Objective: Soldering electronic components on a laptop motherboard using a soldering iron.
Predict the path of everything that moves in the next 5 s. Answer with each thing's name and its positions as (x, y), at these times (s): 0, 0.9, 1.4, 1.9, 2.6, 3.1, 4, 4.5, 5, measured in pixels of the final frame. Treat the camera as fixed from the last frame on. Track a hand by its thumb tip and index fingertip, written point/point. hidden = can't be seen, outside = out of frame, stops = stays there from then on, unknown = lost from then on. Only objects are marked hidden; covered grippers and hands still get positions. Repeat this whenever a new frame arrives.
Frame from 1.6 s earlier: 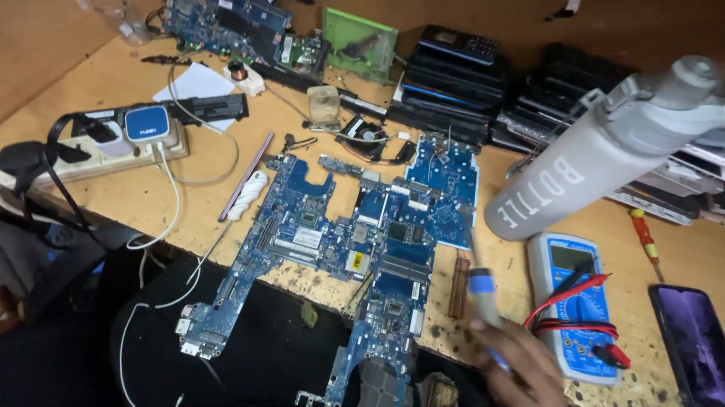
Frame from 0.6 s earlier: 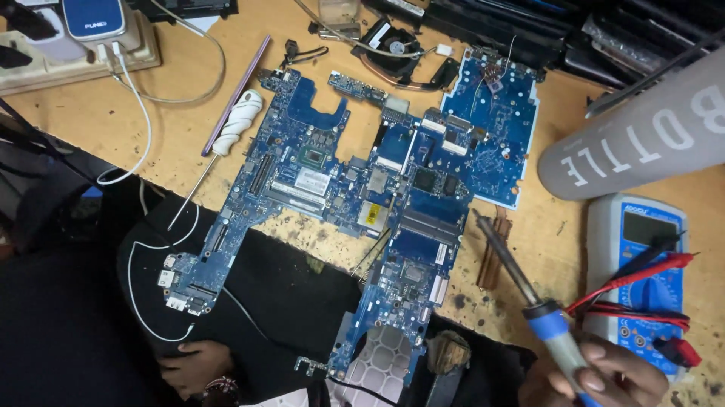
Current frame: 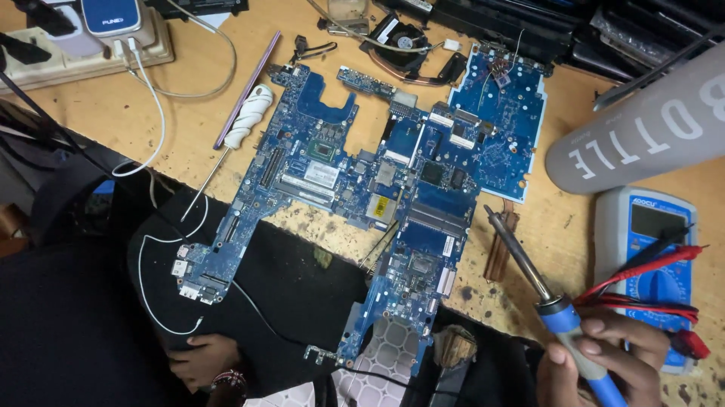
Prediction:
blue and gray soldering iron: (560, 318) (551, 345) (550, 348) (546, 349) (548, 350) (545, 350) (543, 331) (540, 329) (534, 329)
right hand: (567, 336)/(598, 347) (594, 374)/(611, 361) (598, 374)/(613, 366) (596, 379)/(609, 371) (595, 379)/(608, 372) (589, 375)/(603, 368) (577, 354)/(624, 356) (593, 360)/(606, 345) (583, 360)/(597, 346)

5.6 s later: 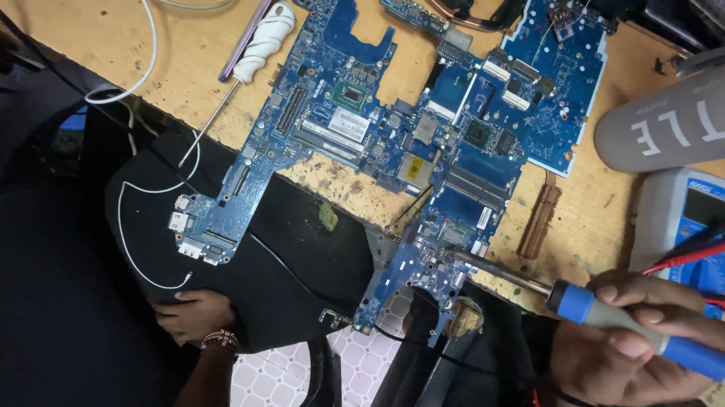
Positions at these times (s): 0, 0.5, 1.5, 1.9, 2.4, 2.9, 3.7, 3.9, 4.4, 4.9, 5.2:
blue and gray soldering iron: (574, 303) (562, 306) (547, 287) (546, 280) (538, 278) (532, 278) (538, 280) (534, 279) (525, 277) (526, 280) (532, 279)
right hand: (639, 351)/(660, 338) (606, 300)/(606, 309) (584, 272)/(588, 287) (577, 271)/(588, 282) (562, 258)/(575, 277) (553, 270)/(583, 273) (555, 281)/(580, 277) (553, 276)/(586, 269) (542, 260)/(569, 274) (541, 272)/(570, 274) (547, 270)/(570, 272)

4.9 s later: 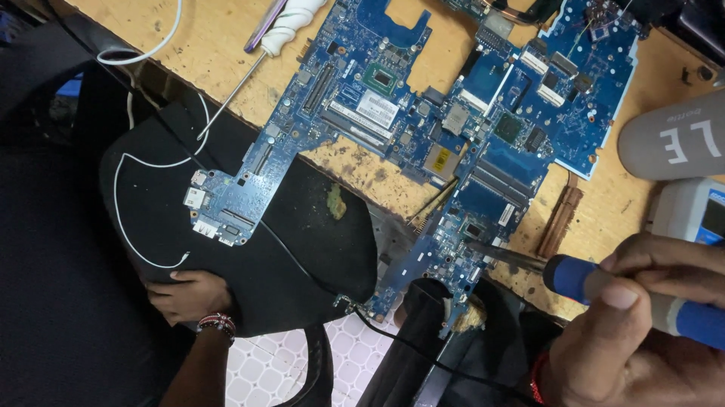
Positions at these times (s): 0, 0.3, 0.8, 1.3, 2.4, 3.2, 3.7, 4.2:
blue and gray soldering iron: (571, 278) (573, 277) (571, 274) (568, 272) (597, 292) (602, 313) (594, 325) (588, 332)
right hand: (595, 271)/(614, 275) (595, 269)/(610, 273) (603, 260)/(621, 276) (601, 247)/(616, 281) (656, 291)/(645, 305) (700, 362)/(675, 359) unknown

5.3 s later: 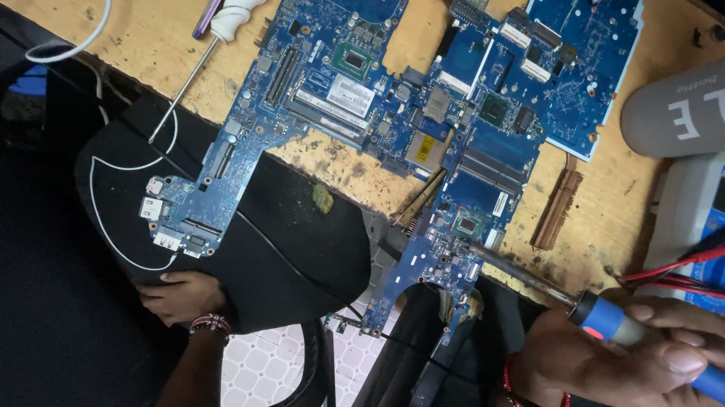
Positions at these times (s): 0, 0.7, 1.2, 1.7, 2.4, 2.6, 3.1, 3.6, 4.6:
blue and gray soldering iron: hidden (602, 308) (583, 304) (581, 292) (581, 291) (579, 291) (580, 292) (579, 294) (584, 297)

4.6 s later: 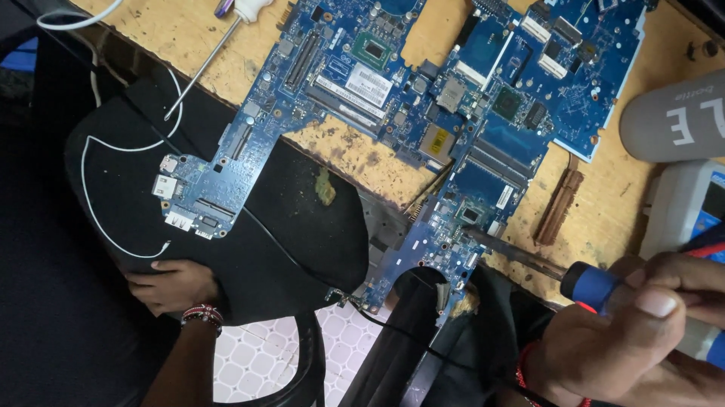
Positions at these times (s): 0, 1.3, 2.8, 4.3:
blue and gray soldering iron: (592, 287) (628, 325) (665, 301) (616, 298)
left hand: (151, 266)/(124, 275) (155, 267)/(129, 280) (159, 311)/(186, 287) (386, 311)/(365, 352)
right hand: (653, 292)/(635, 299) (646, 331)/(695, 355) (698, 336)/(708, 321) (675, 334)/(685, 319)

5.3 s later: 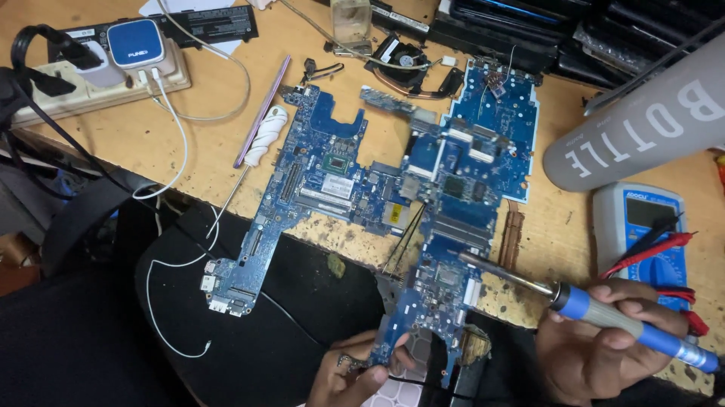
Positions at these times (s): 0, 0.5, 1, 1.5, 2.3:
blue and gray soldering iron: (574, 302) (577, 300) (570, 301) (555, 314) (548, 312)
long blue laptop motherboard: (460, 231) (486, 247) (462, 238) stops
left hand: (381, 354)/(407, 341) (395, 365)/(422, 351) (382, 357)/(406, 348) (371, 353)/(386, 315) (366, 345)/(400, 367)
right hand: (618, 330)/(633, 315) (622, 332)/(639, 317) (616, 331)/(636, 316) (614, 336)/(612, 317) (614, 335)/(606, 316)

